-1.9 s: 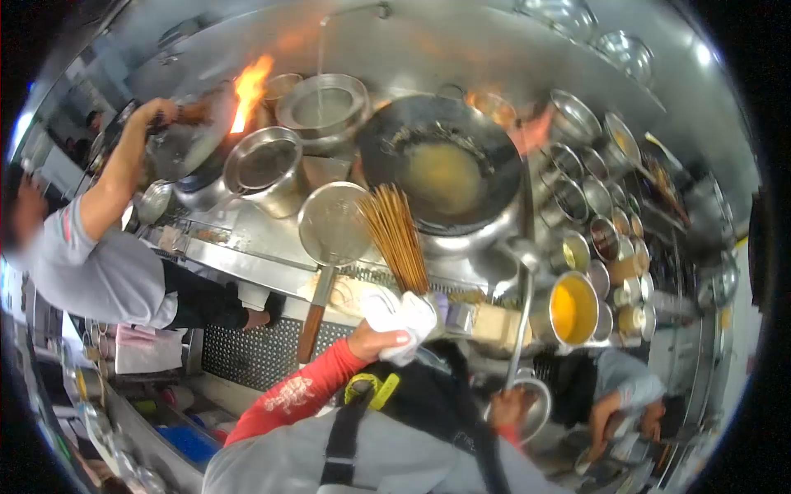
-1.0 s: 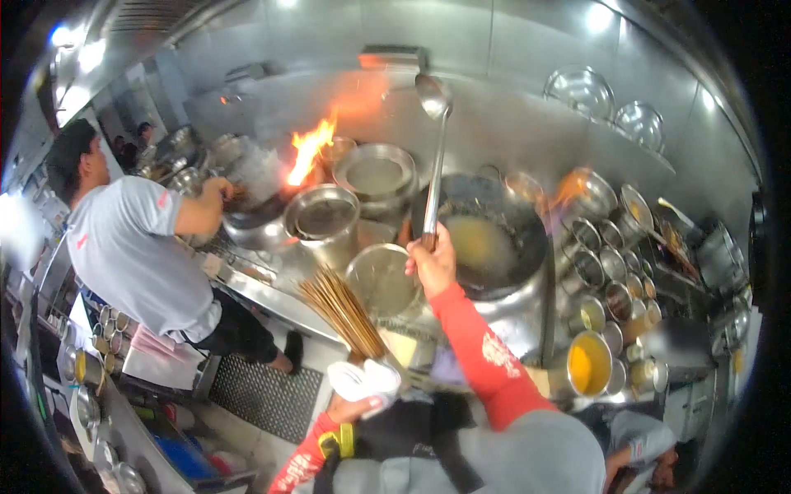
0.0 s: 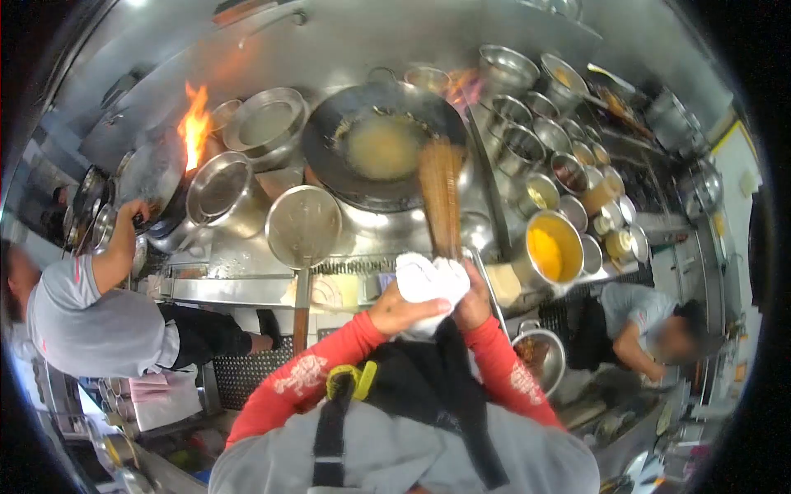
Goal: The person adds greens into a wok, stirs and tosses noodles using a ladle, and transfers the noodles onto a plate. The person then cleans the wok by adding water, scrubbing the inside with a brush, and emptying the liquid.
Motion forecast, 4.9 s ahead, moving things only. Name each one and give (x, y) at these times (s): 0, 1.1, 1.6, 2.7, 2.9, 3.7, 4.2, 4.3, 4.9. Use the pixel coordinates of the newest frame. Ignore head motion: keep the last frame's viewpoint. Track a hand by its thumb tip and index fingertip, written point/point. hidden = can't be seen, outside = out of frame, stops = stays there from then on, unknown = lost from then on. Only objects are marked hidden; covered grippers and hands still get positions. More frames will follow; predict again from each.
bamboo wok brush: (441, 207) (357, 125) (341, 134) (346, 150) (368, 134) (418, 134) (403, 167) (430, 143) (368, 108)
white cloth: (430, 288) (304, 329) (301, 322) (282, 332) (274, 337) (278, 352) (287, 322) (279, 324) (273, 318)
left hand: (441, 305)/(445, 278) (300, 327)/(322, 317) (300, 324)/(315, 307) (280, 331)/(294, 317) (278, 335)/(290, 314) (270, 349)/(287, 332) (283, 324)/(303, 311) (277, 325)/(296, 310) (272, 319)/(292, 308)
right hand: (452, 275)/(449, 253) (366, 133)/(370, 131) (355, 140)/(358, 130) (363, 158)/(368, 153) (378, 137)/(381, 129) (433, 132)/(435, 129) (424, 176)/(420, 165) (445, 144)/(442, 138) (377, 117)/(381, 108)

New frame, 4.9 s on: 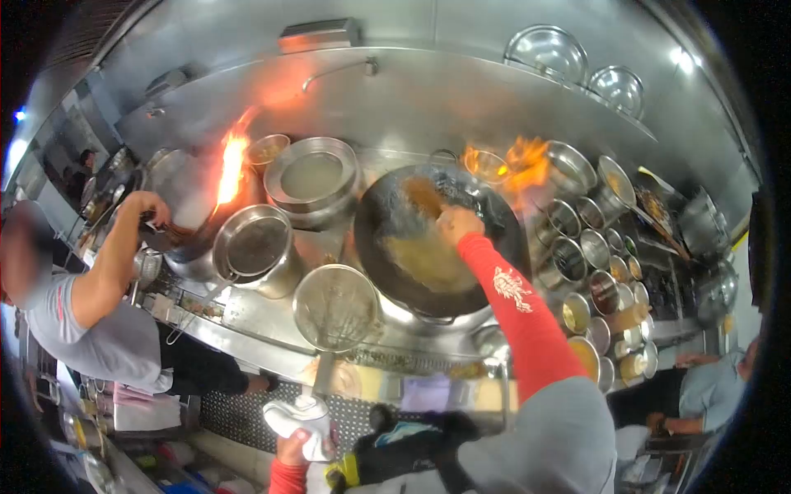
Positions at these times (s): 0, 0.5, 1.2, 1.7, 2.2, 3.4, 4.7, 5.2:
bamboo wok brush: (431, 204) (472, 248) (507, 298) (537, 325) (559, 330) (486, 377) hidden hidden
white cloth: (302, 424) (396, 345) (393, 304) (341, 301) (344, 277) (390, 312) (306, 436) (300, 453)
long steel ladle: (502, 374) (502, 374) (502, 374) (502, 374) (502, 374) (502, 374) (337, 187) (348, 189)
large black wok: (440, 240) (440, 240) (432, 237) (409, 244) (420, 234) (427, 240) (439, 237) (439, 237)
left hand: (303, 431)/(320, 411) (389, 328)/(412, 333) (408, 304)/(405, 303) (360, 310)/(359, 311) (361, 301)/(343, 285) (410, 310)/(407, 310) (314, 445)/(319, 431) (307, 458)/(309, 442)
right hand: (439, 218)/(444, 206) (489, 280)/(491, 257) (519, 337)/(532, 315) (541, 373)/(553, 353) (559, 369)/(571, 353) (513, 394)/(510, 384) (364, 229)/(363, 214) (351, 187)/(349, 190)

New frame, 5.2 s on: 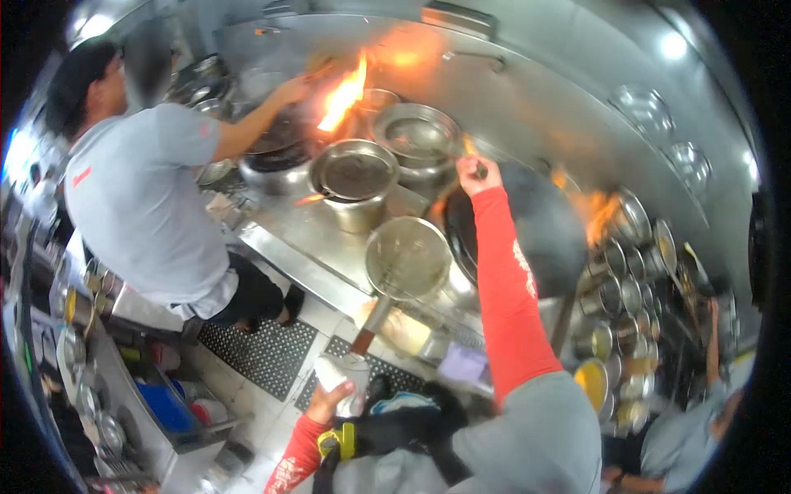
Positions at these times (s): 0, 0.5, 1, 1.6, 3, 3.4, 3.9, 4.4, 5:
bamboo wok brush: hidden hidden (530, 373) (530, 373) (521, 188) (503, 206) (502, 259) (525, 245) (506, 187)
white cloth: (342, 380) (434, 403) (486, 443) (484, 415) (477, 273) (461, 245) stops
long steel ladle: (471, 154) (548, 242) (558, 354) (542, 394) hidden (536, 373) stops
large black wok: (517, 231) (517, 231) (517, 231) (517, 231) (514, 230) (504, 220) stops
left hand: (352, 386)/(354, 372) (444, 415)/(446, 396) (496, 455)/(492, 436) (493, 427)/(491, 407) (492, 276)/(488, 280) (472, 253)/(464, 256) (475, 253)/(452, 254) (474, 250)/(453, 255) (479, 257)/(460, 260)
right hand: (474, 154)/(470, 156) (573, 265)/(563, 267) (531, 434)/(547, 411) (515, 436)/(536, 426) (510, 211)/(515, 212) (513, 229)/(518, 222) (515, 261)/(515, 251) (533, 245)/(535, 241) (516, 209)/(521, 205)

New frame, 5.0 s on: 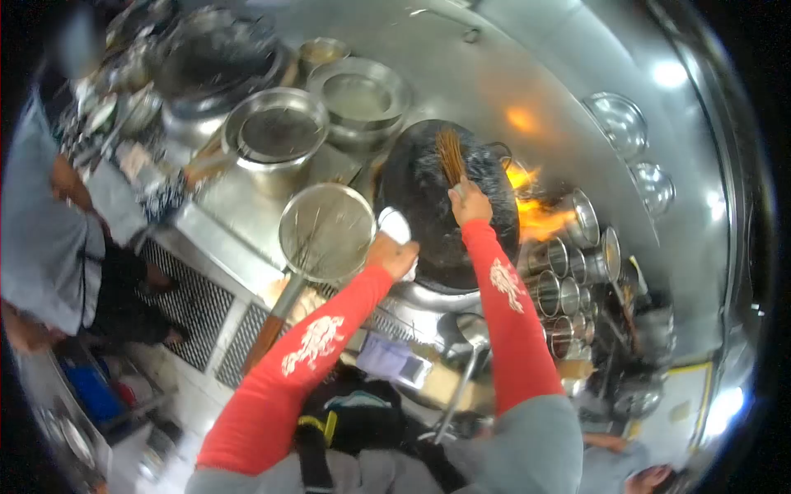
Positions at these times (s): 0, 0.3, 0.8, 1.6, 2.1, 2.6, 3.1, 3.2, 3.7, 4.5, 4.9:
bamboo wok brush: (454, 165) (460, 173) (484, 218) (525, 305) (512, 293) (695, 222) (444, 237) (536, 195) (479, 211) (537, 337) (461, 370)
white cloth: (397, 231) (394, 234) (398, 234) (379, 210) (462, 368) (377, 224) (411, 262) (412, 263) (410, 263) (354, 314) (336, 320)
large black wok: (449, 204) (455, 206) (456, 207) (445, 221) (535, 280) (449, 219) (460, 217) (460, 205) (456, 214) stops
left hand: (412, 244)/(389, 243) (409, 244)/(393, 246) (414, 248)/(408, 251) (392, 238)/(371, 228) (436, 379)/(453, 335) (394, 243)/(385, 241) (426, 271)/(417, 273) (423, 270)/(416, 273) (421, 271)/(414, 275) (352, 333)/(345, 296) (337, 330)/(343, 308)
right hand: (462, 192)/(469, 188) (453, 194)/(460, 192) (494, 240)/(495, 236) (515, 348)/(530, 336) (508, 311)/(512, 307) (688, 252)/(696, 239) (478, 259)/(476, 240) (501, 236)/(502, 226) (485, 238)/(485, 228) (516, 361)/(528, 351) (461, 391)/(468, 377)

